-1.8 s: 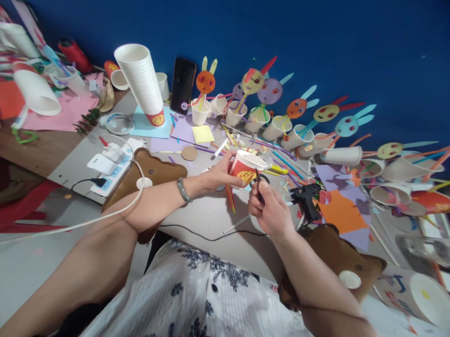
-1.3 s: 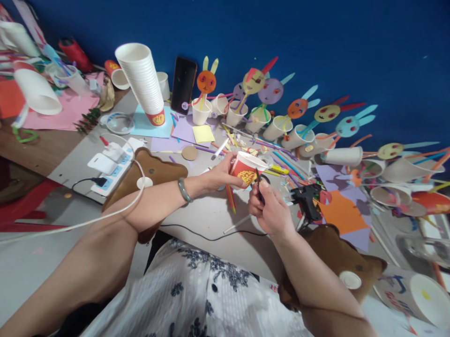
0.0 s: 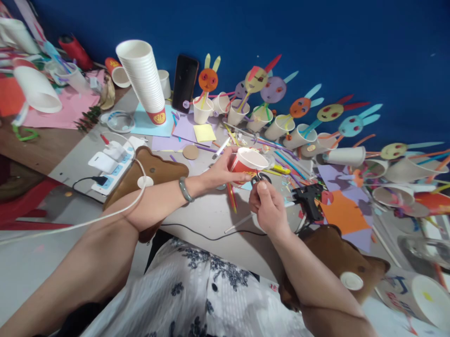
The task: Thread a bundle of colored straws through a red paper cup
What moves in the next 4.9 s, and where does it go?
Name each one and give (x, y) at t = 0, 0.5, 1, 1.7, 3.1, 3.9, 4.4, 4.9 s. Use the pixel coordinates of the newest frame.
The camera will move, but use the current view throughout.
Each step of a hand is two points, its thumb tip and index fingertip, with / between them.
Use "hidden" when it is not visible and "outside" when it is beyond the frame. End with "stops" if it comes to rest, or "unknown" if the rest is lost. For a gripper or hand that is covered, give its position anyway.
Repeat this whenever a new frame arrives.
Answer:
red paper cup: (247, 164) (247, 163) (245, 165) (243, 166) (247, 174) (240, 185) stops
left hand: (254, 179)/(245, 154) (254, 179)/(244, 151) (253, 174)/(247, 155) (251, 173)/(245, 172) (253, 172)/(247, 173) (247, 174)/(242, 175) (243, 176)/(241, 174) (241, 177)/(240, 174)

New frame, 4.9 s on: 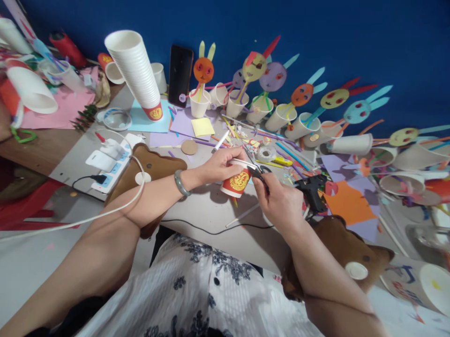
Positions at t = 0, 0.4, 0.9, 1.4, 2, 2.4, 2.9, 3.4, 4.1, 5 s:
red paper cup: (237, 179) (236, 179) (236, 179) (237, 178) (235, 180) (235, 180) (235, 180) (235, 180) (235, 172) (237, 164)

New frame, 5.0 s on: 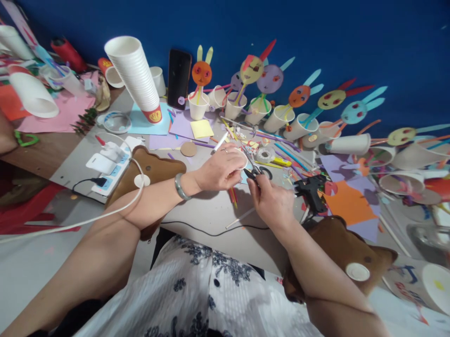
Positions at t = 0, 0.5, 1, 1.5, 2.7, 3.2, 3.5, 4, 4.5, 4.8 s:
red paper cup: (236, 166) (236, 176) (234, 172) (239, 163) (241, 159) (242, 162) (243, 162) (243, 162) (242, 158) (242, 157)
left hand: (236, 170)/(238, 173) (241, 167)/(238, 168) (242, 167)/(238, 169) (240, 170)/(242, 173) (243, 166)/(239, 170) (245, 159)/(242, 160) (247, 162)/(242, 164) (247, 163)/(241, 165) (246, 166)/(240, 169) (245, 166)/(240, 171)

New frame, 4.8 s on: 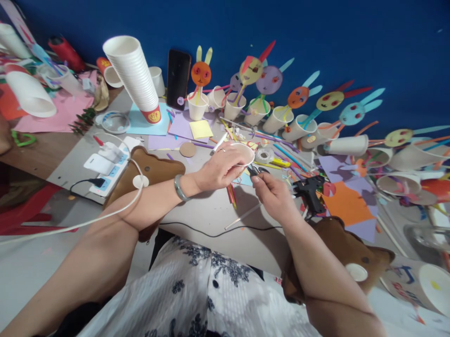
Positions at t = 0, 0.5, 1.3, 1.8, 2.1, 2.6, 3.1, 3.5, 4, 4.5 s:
left hand: (244, 167)/(239, 171) (246, 165)/(243, 165) (246, 166)/(242, 168) (246, 170)/(242, 170) (246, 170)/(242, 172) (245, 170)/(243, 171) (241, 172)/(245, 171) (243, 171)/(243, 172) (243, 158)/(240, 159) (247, 165)/(244, 164)

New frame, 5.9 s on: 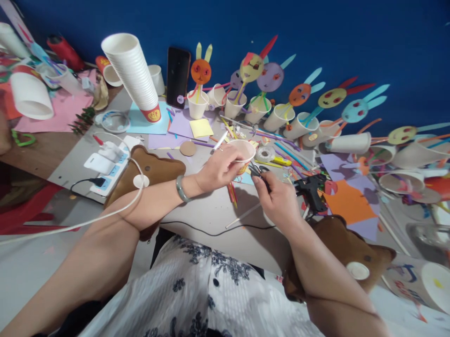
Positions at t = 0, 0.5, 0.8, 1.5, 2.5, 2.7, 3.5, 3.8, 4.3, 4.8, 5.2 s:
red paper cup: (242, 156) (243, 159) (243, 160) (243, 155) (243, 156) (237, 148) (265, 153) (246, 169) (245, 190) (248, 179) (248, 181)
dark-handled scissors: (256, 170) (257, 171) (257, 171) (256, 171) (256, 172) (255, 171) (286, 169) (274, 172) (271, 175) (274, 176) (268, 179)
left hand: (246, 164)/(242, 165) (248, 163)/(245, 164) (248, 165)/(244, 166) (246, 169)/(244, 170) (244, 170)/(244, 171) (240, 161)/(242, 161) (250, 177)/(253, 155) (232, 141)/(237, 135) (249, 204)/(254, 190) (252, 202)/(256, 172) (253, 205)/(255, 174)
right hand: (253, 178)/(254, 183) (255, 177)/(255, 181) (254, 176)/(255, 182) (253, 178)/(256, 184) (252, 177)/(254, 184) (252, 175)/(258, 184) (270, 167)/(274, 177) (262, 175)/(267, 179) (256, 177)/(261, 179) (261, 177)/(262, 176) (259, 179)/(256, 171)

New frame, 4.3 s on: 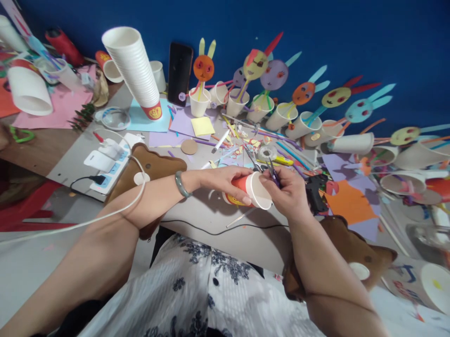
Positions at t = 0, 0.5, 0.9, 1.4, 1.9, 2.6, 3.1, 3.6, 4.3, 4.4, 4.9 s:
red paper cup: (247, 189) (250, 178) (250, 180) (250, 186) (251, 183) (251, 188) (250, 191) (250, 179) (248, 184) stops
dark-handled scissors: (274, 175) (276, 175) (271, 178) (269, 180) (272, 181) (271, 184) (270, 184) (289, 181) (273, 177) stops
left hand: (251, 204)/(257, 190) (255, 201)/(259, 172) (256, 205)/(258, 174) (252, 210)/(261, 179) (252, 206)/(260, 174) (252, 211)/(259, 177) (252, 213)/(258, 180) (250, 198)/(257, 169) (250, 199)/(255, 176) (251, 200)/(255, 177) (251, 199)/(255, 180)
right hand: (258, 177)/(264, 179) (264, 176)/(264, 176) (262, 178)/(258, 170) (262, 179)/(260, 176) (264, 178)/(262, 174) (260, 181)/(261, 184) (262, 183)/(262, 184) (269, 182)/(275, 177) (271, 182)/(279, 186) (272, 183)/(281, 188) (272, 184)/(283, 191)

